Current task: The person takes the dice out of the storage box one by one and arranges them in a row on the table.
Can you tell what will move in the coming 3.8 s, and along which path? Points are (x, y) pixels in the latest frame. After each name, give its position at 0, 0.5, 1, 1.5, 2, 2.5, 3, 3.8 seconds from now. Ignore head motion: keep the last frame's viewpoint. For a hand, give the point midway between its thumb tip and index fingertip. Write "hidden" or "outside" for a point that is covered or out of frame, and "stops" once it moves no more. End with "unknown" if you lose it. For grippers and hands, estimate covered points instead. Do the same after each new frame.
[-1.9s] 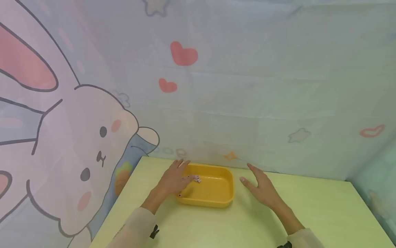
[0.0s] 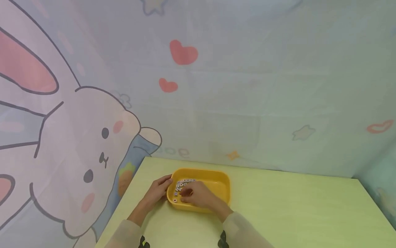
small white die: (175, 200) (174, 200) (183, 194) (219, 183) (244, 190) (244, 197) stops
right hand: (180, 192) (174, 196) (183, 192) (216, 182) (239, 186) (239, 193) (233, 183) (196, 175)

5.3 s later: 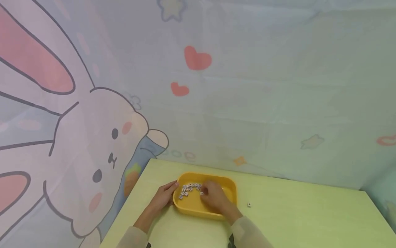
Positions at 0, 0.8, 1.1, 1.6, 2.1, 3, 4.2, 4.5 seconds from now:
small white die: (202, 193) (218, 183) (242, 184) (254, 201) (252, 206) hidden (252, 205) (252, 205)
right hand: (201, 190) (215, 181) (236, 182) (248, 197) (246, 201) (231, 182) (197, 188) unknown

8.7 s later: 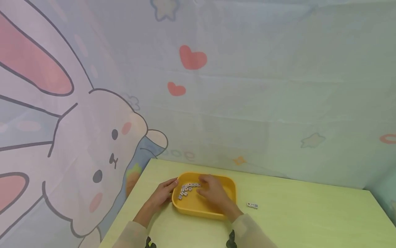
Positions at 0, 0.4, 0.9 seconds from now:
right hand: (197, 180) (197, 186) (199, 192)

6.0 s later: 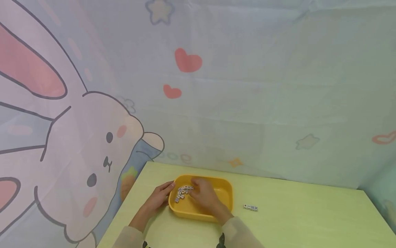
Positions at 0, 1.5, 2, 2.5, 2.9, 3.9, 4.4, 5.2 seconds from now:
small white die: hidden (194, 194) (193, 191) (210, 182) (240, 184) (259, 207) stops
right hand: (190, 182) (194, 190) (191, 189) (207, 180) (235, 182) (254, 204) stops

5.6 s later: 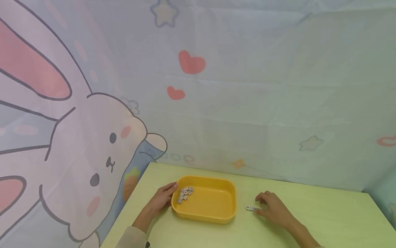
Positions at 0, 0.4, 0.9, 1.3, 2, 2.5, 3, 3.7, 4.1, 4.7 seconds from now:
right hand: (249, 201) (223, 187) (196, 182) (192, 182) (192, 185) (192, 187) (194, 191) stops

